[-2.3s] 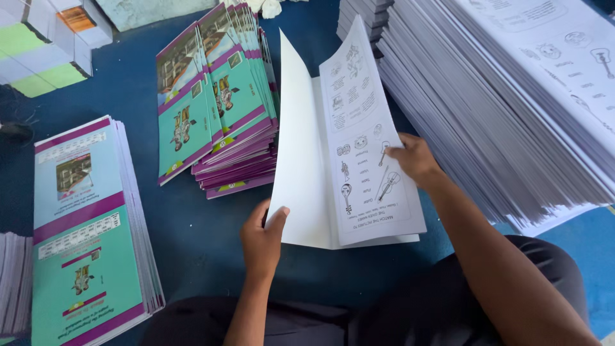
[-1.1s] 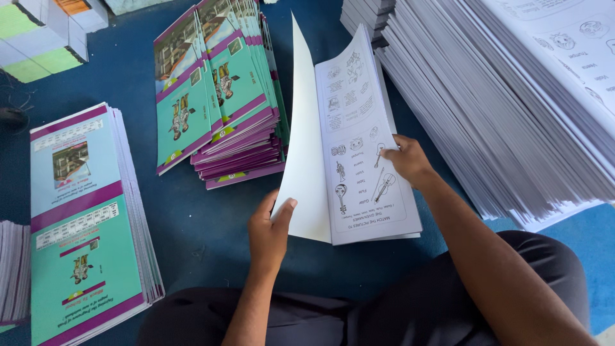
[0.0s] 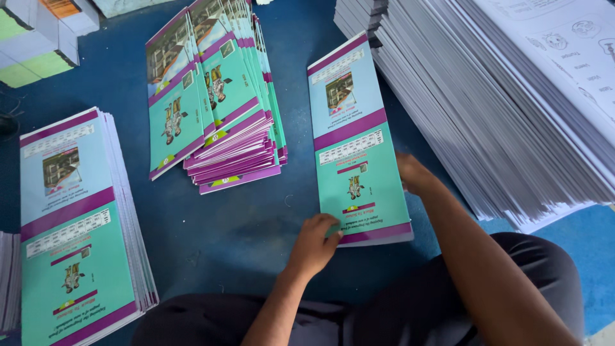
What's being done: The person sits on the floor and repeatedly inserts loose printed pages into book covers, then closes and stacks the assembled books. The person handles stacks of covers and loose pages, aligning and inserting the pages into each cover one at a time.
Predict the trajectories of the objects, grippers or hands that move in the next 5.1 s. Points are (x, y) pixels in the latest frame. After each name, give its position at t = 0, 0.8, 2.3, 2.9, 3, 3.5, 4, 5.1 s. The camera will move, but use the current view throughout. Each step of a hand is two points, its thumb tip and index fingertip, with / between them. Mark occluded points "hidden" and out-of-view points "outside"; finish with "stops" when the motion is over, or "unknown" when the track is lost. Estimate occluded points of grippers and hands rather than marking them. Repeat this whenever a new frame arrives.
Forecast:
teal and purple book cover: (357, 139) (355, 151) (353, 126) (355, 125) (353, 118) (360, 83) (345, 84) (362, 90)
left hand: (340, 233)/(338, 223) (334, 217)/(326, 208) (341, 219)/(339, 208) (335, 214)/(334, 207) (334, 204)/(333, 197) (310, 103)/(309, 100) (301, 94)/(294, 78) (324, 147)/(318, 129)
right hand: (384, 145)/(379, 163) (377, 177)/(391, 173) (369, 142)/(377, 130) (367, 143)/(368, 129) (368, 142)/(368, 124) (400, 124)/(394, 97) (398, 124)/(401, 107) (385, 125)/(394, 95)

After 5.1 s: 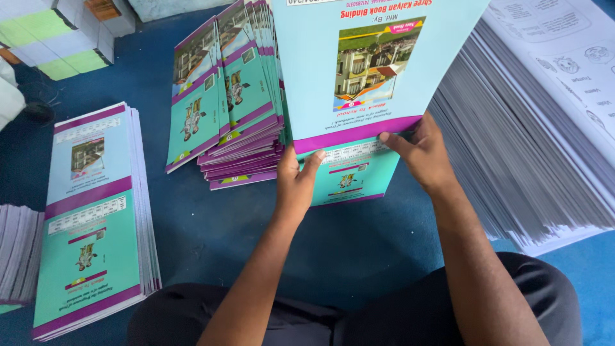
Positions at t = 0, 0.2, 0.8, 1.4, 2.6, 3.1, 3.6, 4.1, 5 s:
teal and purple book cover: (360, 101) (361, 100) (364, 102) (362, 101) (191, 113) (49, 167) (32, 207) (23, 219) (64, 214)
left hand: (323, 152)/(318, 135) (322, 147)/(319, 134) (327, 165)/(325, 151) (326, 164)/(325, 153) (153, 147)/(142, 126) (9, 195)/(1, 180) outside outside (43, 243)/(22, 243)
right hand: (380, 135)/(390, 107) (384, 130)/(396, 102) (382, 138)/(392, 111) (389, 148)/(388, 133) (247, 171)/(243, 142) (108, 209)/(102, 186) (80, 245)/(84, 228) (73, 264)/(70, 228) (107, 250)/(108, 224)

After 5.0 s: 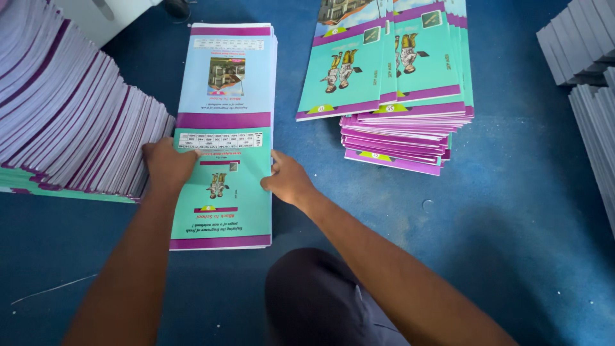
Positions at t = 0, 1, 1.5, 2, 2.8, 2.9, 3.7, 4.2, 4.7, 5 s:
teal and purple book cover: (346, 43) (346, 43) (346, 43) (346, 43) (346, 43) (345, 45) (353, 57) (376, 84) (393, 111) (412, 114)
left hand: (199, 153)/(180, 146) (210, 145)/(194, 118) (324, 152)/(325, 132) (352, 182)/(360, 169) (353, 173)/(361, 157) (353, 173)/(359, 154) (347, 159)/(348, 157) (350, 177)/(347, 186) (392, 203)/(392, 202) (422, 211)/(420, 209)
right hand: (265, 186)/(265, 159) (275, 188)/(293, 160) (338, 197)/(348, 170) (374, 201)/(379, 184) (385, 110)/(382, 116) (382, 108)/(379, 116) (409, 115)/(407, 126) (472, 163)/(463, 173) (517, 226)/(505, 233) (515, 241)/(505, 246)

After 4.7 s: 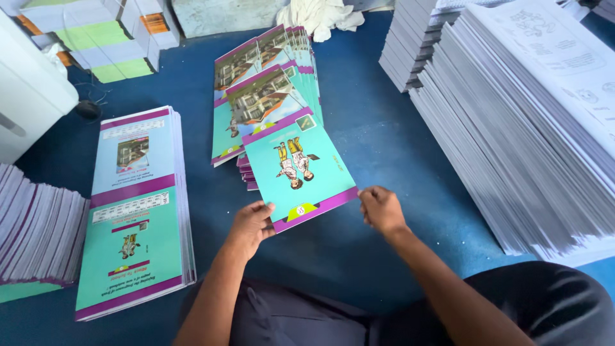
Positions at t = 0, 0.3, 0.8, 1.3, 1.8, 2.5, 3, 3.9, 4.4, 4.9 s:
teal and purple book cover: (283, 139) (299, 138) (321, 128) (342, 142) (344, 144) (356, 159) (357, 162) (360, 159) stops
set of printed white pages: (562, 67) (562, 67) (562, 67) (562, 67) (562, 67) (562, 67) (562, 67) (562, 67) (562, 67) outside
left hand: (272, 205)/(277, 206) (286, 202)/(289, 202) (318, 186)/(319, 192) (359, 184)/(351, 175) (368, 181)/(363, 175) (333, 191)/(336, 189) (322, 191)/(324, 189) (334, 195)/(332, 183) (336, 197)/(335, 187) (337, 198)/(337, 189)
right hand: (361, 192)/(358, 201) (371, 205)/(370, 212) (370, 219)/(370, 225) (386, 189)/(369, 190) (380, 195)/(372, 189) (439, 192)/(438, 193) (443, 210)/(451, 196) (500, 117)/(516, 92) (577, 131)/(593, 114) (581, 113)/(589, 107)

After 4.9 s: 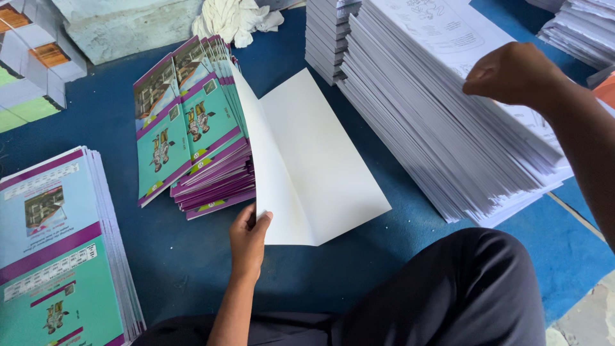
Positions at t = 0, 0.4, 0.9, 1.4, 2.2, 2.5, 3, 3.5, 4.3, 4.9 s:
teal and purple book cover: (298, 161) (296, 161) (298, 165) (297, 166) (297, 170) (287, 170) (275, 172) (270, 175) (272, 179) (313, 151)
set of printed white pages: (480, 53) (481, 64) (472, 76) (471, 81) (420, 88) (358, 119) (317, 144) (302, 150) (302, 153) hidden
left hand: (270, 213)/(270, 203) (269, 214)/(268, 205) (266, 211)/(265, 202) (260, 209)/(259, 197) (259, 209)/(256, 196) (259, 210)/(256, 197) (262, 209)/(262, 194) (263, 208)/(263, 194) (266, 206)/(269, 195) (298, 238)/(305, 228)
right hand: (471, 88)/(478, 81) (486, 93)/(533, 95) (479, 99)/(530, 95) (488, 93)/(528, 99) (459, 77)/(468, 67) (392, 119)/(393, 109) (347, 152)/(347, 143) (330, 160)/(330, 152) (331, 162)/(330, 154) (339, 158)/(336, 162)

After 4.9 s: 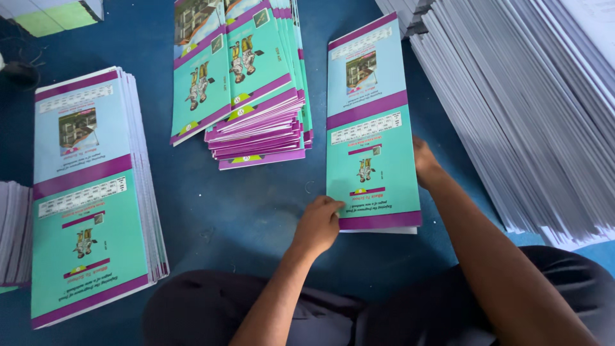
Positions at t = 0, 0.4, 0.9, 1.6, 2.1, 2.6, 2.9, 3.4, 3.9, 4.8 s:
teal and purple book cover: (370, 120) (370, 131) (372, 130) (386, 113) (385, 119) (388, 112) (403, 82) (410, 80) (393, 85) (367, 76)
left hand: (334, 214)/(343, 205) (342, 222)/(345, 207) (345, 220)/(343, 206) (360, 222)/(363, 200) (362, 225)/(366, 205) (352, 188)/(357, 185) (342, 102)/(344, 108) (358, 81)/(354, 60) (346, 133)/(343, 116) (332, 162)/(328, 149)
right hand: (398, 134)/(391, 137) (401, 143)/(402, 160) (392, 154)/(395, 158) (396, 141)/(407, 130) (397, 152)/(407, 139) (408, 141)/(401, 124) (452, 132)/(438, 110) (433, 122)/(443, 84) (408, 137)/(420, 97) (399, 151)/(401, 137)

